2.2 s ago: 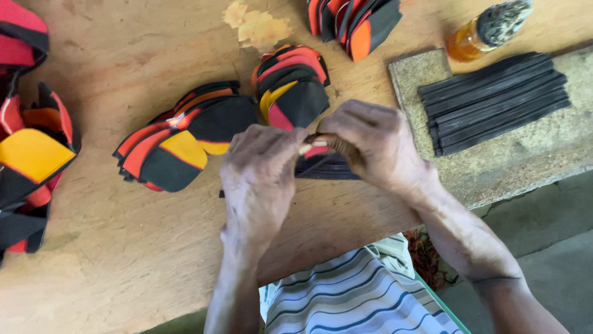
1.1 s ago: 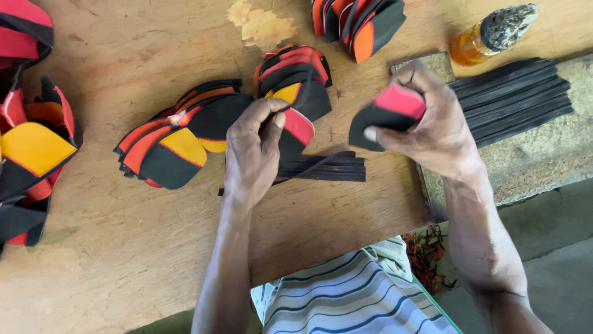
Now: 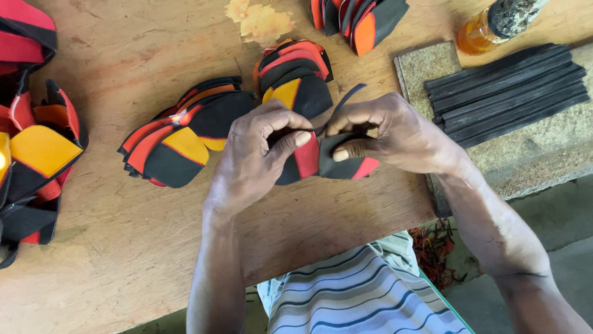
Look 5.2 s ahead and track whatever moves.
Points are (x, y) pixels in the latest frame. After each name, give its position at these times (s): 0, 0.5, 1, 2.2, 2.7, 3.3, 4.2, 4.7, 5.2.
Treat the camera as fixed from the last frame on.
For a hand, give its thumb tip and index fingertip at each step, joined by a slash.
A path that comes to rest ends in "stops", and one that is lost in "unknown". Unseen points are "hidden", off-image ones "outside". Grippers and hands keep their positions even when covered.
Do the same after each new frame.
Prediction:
black and pink-red shoe panel: (296, 161) (299, 172) (299, 174) (301, 170) (298, 162) (292, 153) (274, 85) (260, 77) (266, 83)
black and pink-red shoe panel: (347, 157) (346, 157) (345, 161) (346, 163) (347, 160) (343, 158) (340, 128) (317, 124) (311, 126)
thin black strip: (331, 116) (323, 143) (322, 146) (323, 150) (322, 143) (325, 139) (328, 109) (330, 90) (324, 98)
left hand: (308, 136)/(306, 125) (318, 150)/(318, 137) (315, 153)/(317, 140) (325, 162)/(312, 148) (324, 153)/(310, 146) (321, 150)/(305, 142) (308, 152)/(212, 50) (302, 121)/(286, 81) (308, 118)/(304, 92)
right hand: (335, 160)/(329, 139) (332, 154)/(331, 144) (328, 156)/(330, 146) (340, 156)/(324, 140) (331, 141)/(329, 134) (340, 141)/(333, 132) (343, 99)/(348, 94) (332, 118)/(328, 89) (337, 116)/(326, 98)

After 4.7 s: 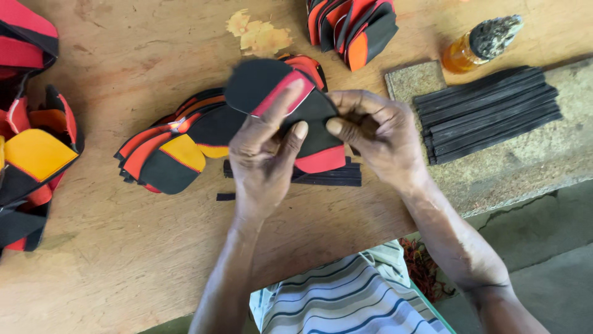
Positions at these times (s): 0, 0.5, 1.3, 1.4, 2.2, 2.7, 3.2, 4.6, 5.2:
black and pink-red shoe panel: (265, 88) (270, 94) (268, 96) (266, 97) (242, 88) (235, 83) (232, 83) (250, 106) (289, 114)
black and pink-red shoe panel: (317, 133) (311, 135) (308, 136) (307, 136) (293, 118) (291, 112) (291, 111) (295, 108) (317, 125)
thin black strip: (330, 102) (323, 110) (319, 110) (317, 110) (312, 102) (311, 96) (309, 94) (302, 86) (313, 118)
left hand: (303, 130)/(290, 92) (309, 128)/(305, 104) (306, 127)/(307, 116) (305, 128)/(306, 114) (309, 125)/(293, 87) (311, 124)/(281, 81) (310, 122)/(279, 80) (297, 132)/(304, 109) (320, 153)/(333, 135)
right hand: (331, 128)/(327, 101) (334, 127)/(325, 111) (333, 130)/(325, 117) (330, 130)/(322, 117) (330, 134)/(328, 120) (331, 136)/(325, 120) (329, 135)/(331, 127) (317, 113)/(323, 105) (320, 118)/(325, 101)

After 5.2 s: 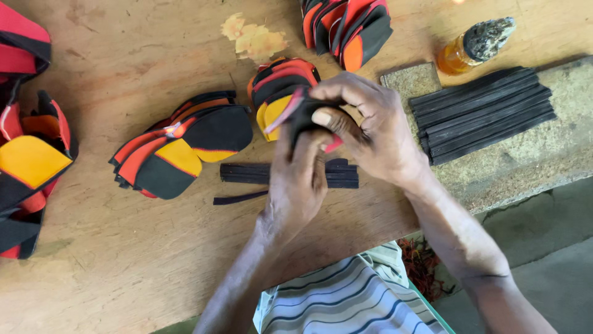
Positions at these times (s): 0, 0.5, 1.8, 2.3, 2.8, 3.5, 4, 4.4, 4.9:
black and pink-red shoe panel: (285, 111) (306, 168) hidden (291, 182) (201, 169) (155, 160) stops
black and pink-red shoe panel: (313, 122) (345, 158) hidden (314, 169) (224, 137) (210, 117) stops
thin black strip: (310, 115) (320, 143) hidden hidden hidden hidden hidden hidden hidden
thin black strip: (255, 195) (255, 195) (255, 195) (255, 195) (255, 195) (288, 161) (346, 132) (364, 148) (401, 164)
black and yellow shoe panel: (276, 113) (276, 113) (276, 113) (276, 113) (276, 113) (276, 113) (276, 113) (308, 109) (308, 113)
small bunch of black strips: (269, 173) (269, 173) (269, 173) (269, 173) (269, 173) (258, 175) (294, 175) (311, 176) (311, 176)
left hand: (317, 151)/(330, 133) (326, 153)/(319, 131) (319, 170)/(325, 156) (287, 174)/(281, 171) (195, 157)/(169, 141) (218, 161)/(198, 117) (298, 185)/(292, 178) (317, 112)/(319, 57) (313, 129)/(318, 117)
right hand: (317, 115)/(321, 98) (332, 151)/(325, 137) (341, 161)/(336, 149) (325, 161)/(336, 153) (242, 132)/(255, 124) (269, 200)/(261, 191) (376, 137)/(370, 125) (368, 143)/(358, 124) (377, 130)/(376, 123)

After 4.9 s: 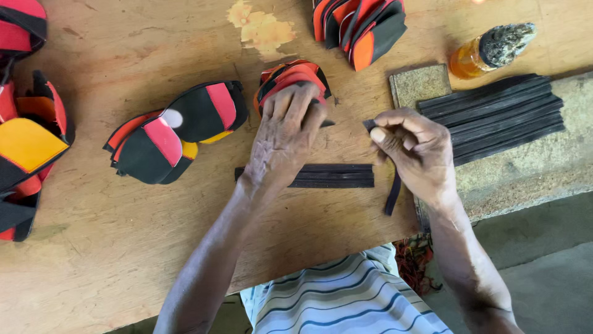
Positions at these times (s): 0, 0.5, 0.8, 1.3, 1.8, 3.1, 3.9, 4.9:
thin black strip: (396, 172) (365, 123) (336, 115) (333, 118) (336, 117) (361, 132) (356, 119) (349, 124)
black and yellow shoe panel: (306, 113) (302, 138) (323, 151) (321, 152) (318, 148) (326, 132) (319, 113) (309, 115)
left hand: (311, 127)/(316, 116) (314, 126)/(306, 90) (330, 129)/(330, 101) (327, 125)/(330, 112) (322, 117)/(325, 107) (330, 128)/(333, 108) (323, 110)/(318, 83) (339, 139)/(318, 82)
right hand: (375, 134)/(375, 126) (358, 120)/(361, 117) (342, 121)/(344, 118) (339, 125)/(343, 123) (340, 124)/(339, 119) (356, 123)/(353, 114) (357, 124)/(356, 114) (381, 132)/(358, 132)

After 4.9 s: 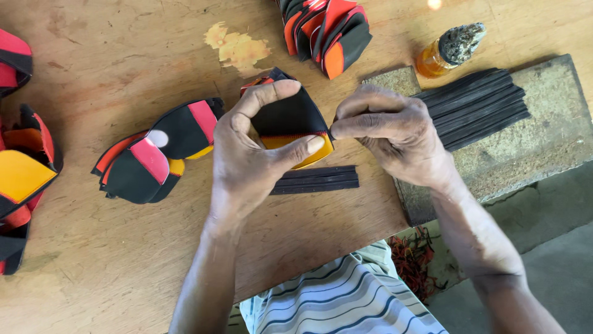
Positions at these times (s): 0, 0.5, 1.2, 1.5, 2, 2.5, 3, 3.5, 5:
thin black strip: (324, 123) (318, 124) (301, 116) (298, 132) (301, 159) (288, 160) (295, 140) (313, 153) (311, 167)
black and yellow shoe panel: (292, 122) (290, 118) (299, 136) (302, 151) (298, 177) (274, 180) (271, 171) (289, 176) (297, 187)
black and yellow shoe panel: (273, 117) (273, 117) (273, 117) (273, 117) (273, 117) (263, 136) (324, 96) (342, 169) (336, 178)
left hand: (320, 141)/(297, 91) (303, 115)/(282, 85) (291, 135)/(275, 118) (306, 146)/(291, 117) (286, 164)/(282, 155) (261, 174)/(272, 157) (267, 150)/(266, 147) (303, 156)/(299, 149) (309, 173)/(305, 166)
right hand: (360, 133)/(337, 134) (322, 131)/(324, 119) (314, 132)/(319, 117) (307, 139)/(310, 126) (314, 166)/(317, 158) (287, 138)/(288, 114) (339, 94)/(346, 79) (348, 164)/(335, 162) (317, 173)/(316, 162)

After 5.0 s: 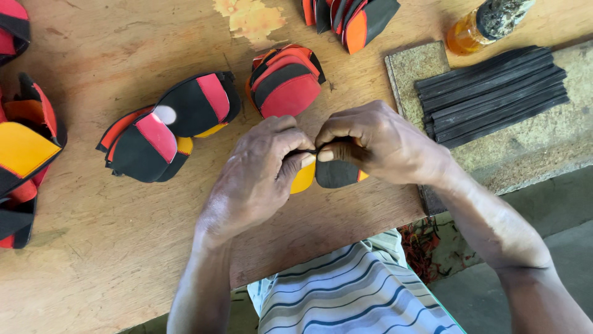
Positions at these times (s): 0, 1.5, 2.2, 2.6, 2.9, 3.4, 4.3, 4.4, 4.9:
black and yellow shoe panel: (298, 173) (292, 169) (294, 177) (285, 182) (284, 182) (289, 174) (280, 163) (280, 119) (292, 66)
black and yellow shoe panel: (340, 168) (343, 178) (338, 179) (334, 185) (332, 187) (329, 187) (332, 178) (328, 163) (320, 131)
left hand: (313, 158)/(308, 150) (318, 167)/(306, 160) (318, 183)/(310, 169) (314, 177)/(305, 169) (312, 173)/(303, 168) (315, 169)/(305, 164) (291, 168)/(297, 101) (227, 158)/(244, 45) (318, 135)/(316, 100)
right hand: (321, 158)/(320, 146) (328, 156)/(326, 149) (328, 156)/(323, 153) (325, 157)/(319, 153) (330, 158)/(320, 153) (321, 168)/(324, 153) (329, 158)/(330, 151) (332, 136)/(333, 135) (341, 125)/(333, 104)

